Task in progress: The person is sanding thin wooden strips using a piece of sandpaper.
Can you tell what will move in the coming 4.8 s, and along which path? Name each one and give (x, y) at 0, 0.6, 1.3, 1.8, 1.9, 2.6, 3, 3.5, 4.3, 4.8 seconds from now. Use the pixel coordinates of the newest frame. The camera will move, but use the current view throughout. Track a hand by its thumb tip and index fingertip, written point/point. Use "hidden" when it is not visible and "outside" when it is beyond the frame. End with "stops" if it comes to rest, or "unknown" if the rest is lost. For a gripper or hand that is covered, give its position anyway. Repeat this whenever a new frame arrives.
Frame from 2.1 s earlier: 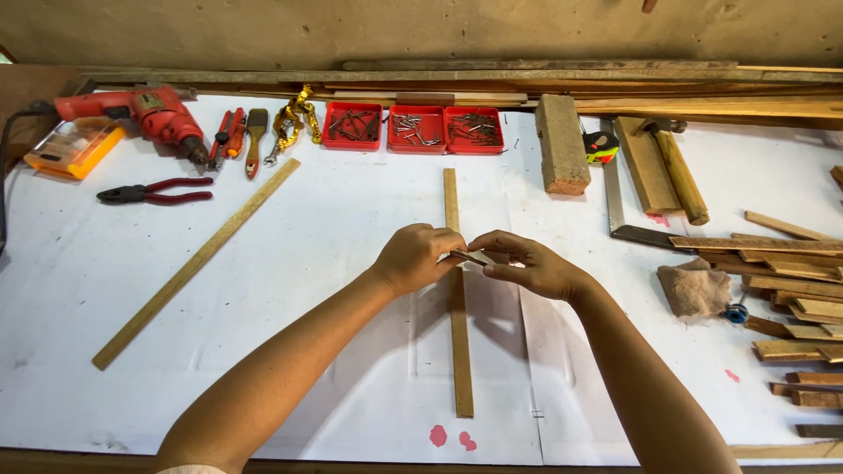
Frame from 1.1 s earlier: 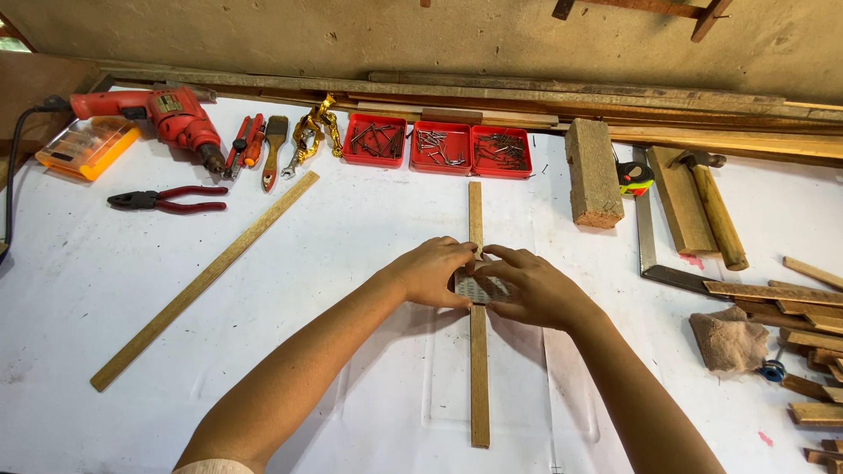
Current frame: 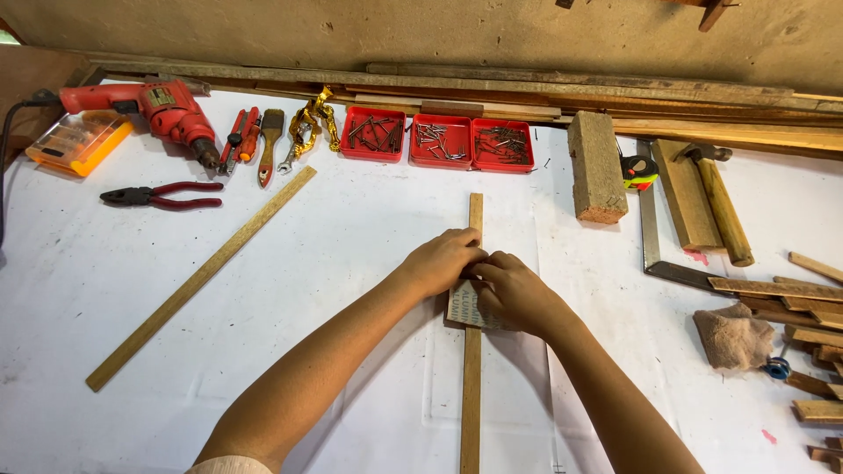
folded piece of sandpaper: (470, 300) (485, 321) (469, 256) (469, 249) (471, 254) (466, 231) (466, 245) (463, 234) (464, 224) (467, 262)
thin wooden strip: (473, 332) (475, 357) (471, 332) (470, 337) (470, 338) (470, 336) (469, 337) (469, 337) (469, 339) (470, 344)
left hand: (470, 266)/(484, 258) (472, 310)/(474, 293) (481, 347)/(476, 296) (470, 314)/(469, 291) (470, 319)/(467, 292) (471, 322)/(466, 295) (470, 315)/(462, 297) (475, 337)/(459, 303) (476, 349)/(454, 312) (476, 343)/(459, 313)
right hand: (481, 287)/(474, 274) (483, 348)/(473, 299) (480, 282)/(471, 252) (482, 274)/(470, 245) (482, 285)/(469, 256) (479, 259)/(465, 230) (482, 269)/(465, 246) (482, 264)/(463, 236) (481, 252)/(462, 227) (482, 290)/(463, 267)

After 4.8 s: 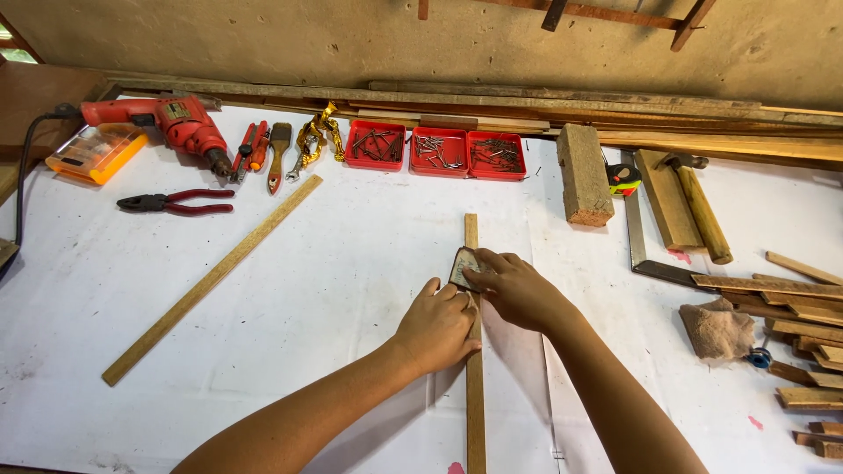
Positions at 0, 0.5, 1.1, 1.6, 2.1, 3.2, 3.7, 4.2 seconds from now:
folded piece of sandpaper: (468, 270) (462, 242) (464, 255) (467, 270) (464, 252) (470, 278) (463, 250) (475, 279)
thin wooden strip: (474, 346) (470, 339) (469, 330) stops
left hand: (479, 347)/(462, 318) (475, 343)/(461, 331) (478, 334)/(467, 304) (485, 332)/(467, 317) (469, 374)/(462, 324) (476, 330)/(463, 324) (473, 333)/(461, 331) (485, 330)/(459, 321)
right hand: (483, 297)/(464, 275) (479, 267)/(461, 243) (478, 283)/(462, 259) (477, 297)/(465, 274) (478, 278)/(462, 255) (484, 308)/(467, 284) (479, 275)/(462, 251) (478, 305)/(468, 278)

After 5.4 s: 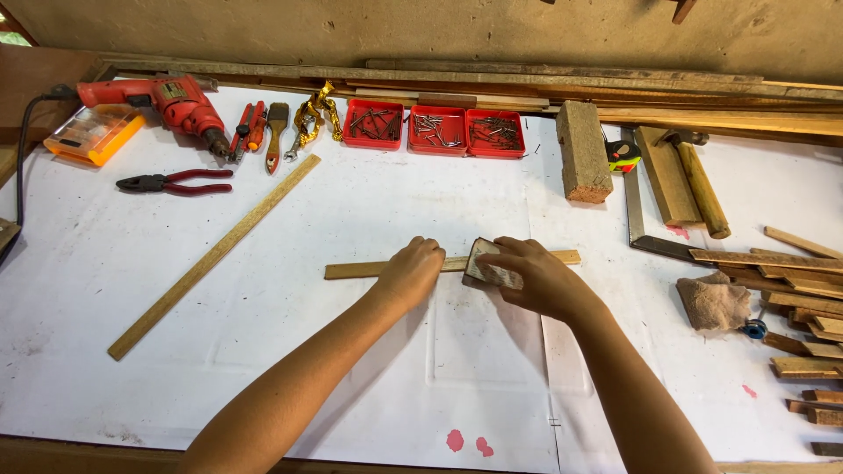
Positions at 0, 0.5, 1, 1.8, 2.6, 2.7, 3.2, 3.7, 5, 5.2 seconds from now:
folded piece of sandpaper: (490, 266) (462, 265) (477, 261) (473, 250) (532, 258) (541, 259) (555, 261) (545, 263) (517, 256) (471, 254)
left hand: (426, 267)/(433, 266) (424, 264)/(432, 254) (429, 267)/(446, 257) (444, 266)/(454, 256) (457, 268)/(455, 274) (456, 267)/(457, 274) (485, 268)/(503, 263) (484, 268)/(504, 265) (441, 260)/(450, 266) (435, 263)/(437, 270)
right hand: (495, 295)/(478, 264) (469, 291)/(450, 267) (485, 290)/(465, 265) (469, 279)/(471, 248) (521, 279)/(531, 257) (529, 279)/(540, 257) (540, 283)/(553, 263) (533, 286)/(542, 260) (504, 277)/(515, 258) (455, 275)/(469, 265)

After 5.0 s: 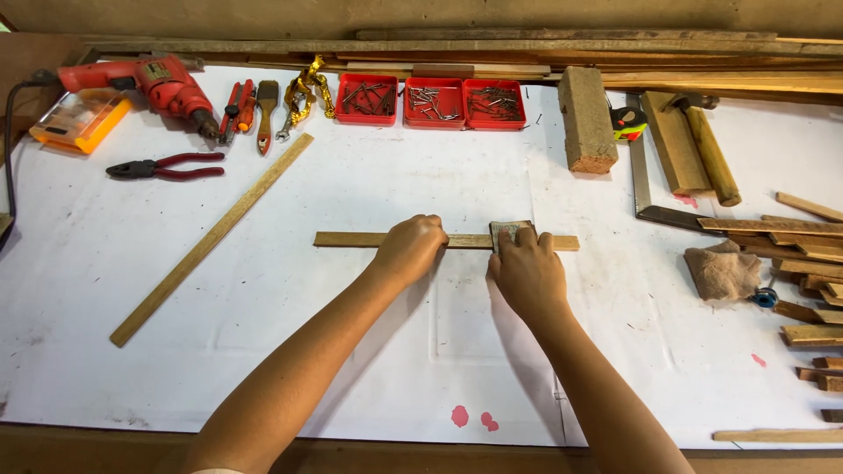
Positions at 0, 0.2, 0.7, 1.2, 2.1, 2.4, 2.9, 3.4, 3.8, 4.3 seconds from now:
folded piece of sandpaper: (508, 236) (461, 235) (458, 232) (442, 233) (415, 238) (402, 231) (402, 244) (417, 236) (416, 234) (374, 230)
left hand: (431, 243)/(440, 248) (425, 246)/(427, 253) (411, 242)/(417, 246) (397, 241)/(397, 248) (371, 245)/(375, 248) (368, 235)/(374, 237) (405, 246)/(376, 238) (440, 254)/(398, 222) (443, 262)/(400, 232) (387, 259)/(389, 231)
right hand: (496, 257)/(506, 237) (445, 257)/(460, 246) (444, 258)/(457, 235) (425, 259)/(438, 235) (413, 267)/(423, 263) (390, 260)/(401, 238) (418, 240)/(417, 228) (445, 243)/(427, 236) (434, 247)/(427, 236) (427, 244)/(424, 237)

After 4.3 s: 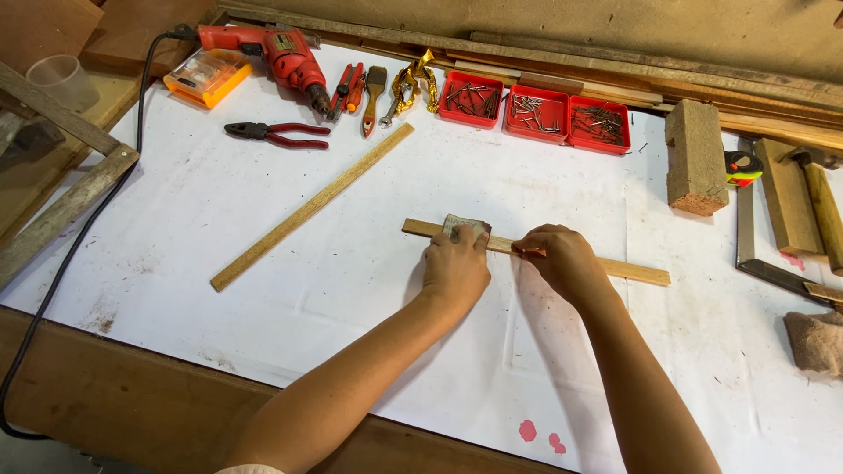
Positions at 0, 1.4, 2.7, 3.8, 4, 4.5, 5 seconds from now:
folded piece of sandpaper: (466, 229) (442, 212) (453, 213) (442, 210) (458, 216) (458, 216) (483, 216)
thin wooden strip: (533, 252) (538, 241) (537, 233) (540, 234) (539, 235) stops
left hand: (473, 260)/(480, 233) (462, 250)/(455, 213) (469, 241)/(465, 217) (458, 245)/(453, 218) (474, 249)/(468, 234) (472, 247)/(468, 234) (491, 255)/(491, 226)
right hand: (520, 253)/(517, 246) (474, 233)/(472, 221) (482, 233)/(478, 218) (485, 230)/(498, 219) (486, 228)/(499, 218) (484, 227)/(498, 214) (517, 237)/(515, 228)

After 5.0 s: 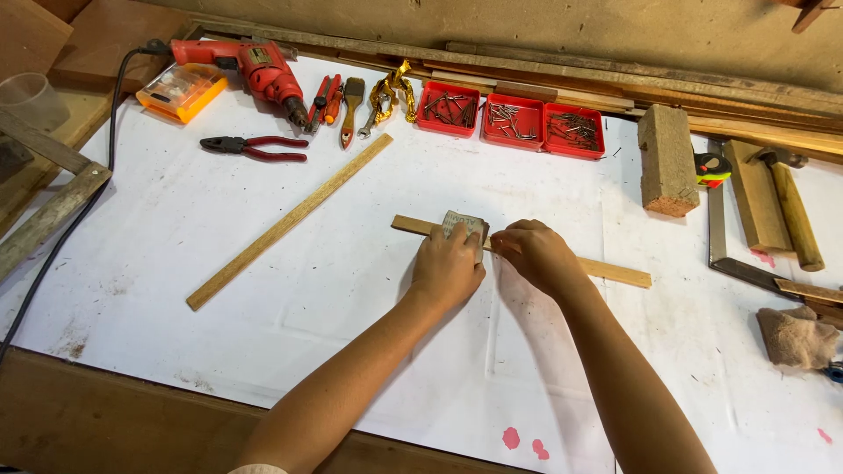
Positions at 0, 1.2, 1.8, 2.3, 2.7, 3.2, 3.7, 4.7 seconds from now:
folded piece of sandpaper: (464, 228) (492, 225) (494, 235) (482, 234) (479, 211) (479, 220) (479, 195) (485, 219)
thin wooden strip: (519, 250) (496, 289) (486, 297) stops
left hand: (473, 266)/(472, 236) (500, 263)/(500, 230) (500, 317)/(480, 222) (492, 294)/(489, 277) (492, 287)/(491, 274) (491, 284)/(492, 275) (490, 280)/(484, 275) (497, 323)/(482, 258)
right hand: (498, 247)/(496, 238) (502, 244)/(513, 225) (488, 272)/(489, 231) (494, 266)/(481, 239) (489, 244)/(481, 216) (494, 246)/(479, 225) (496, 224)/(480, 199) (499, 249)/(485, 225)

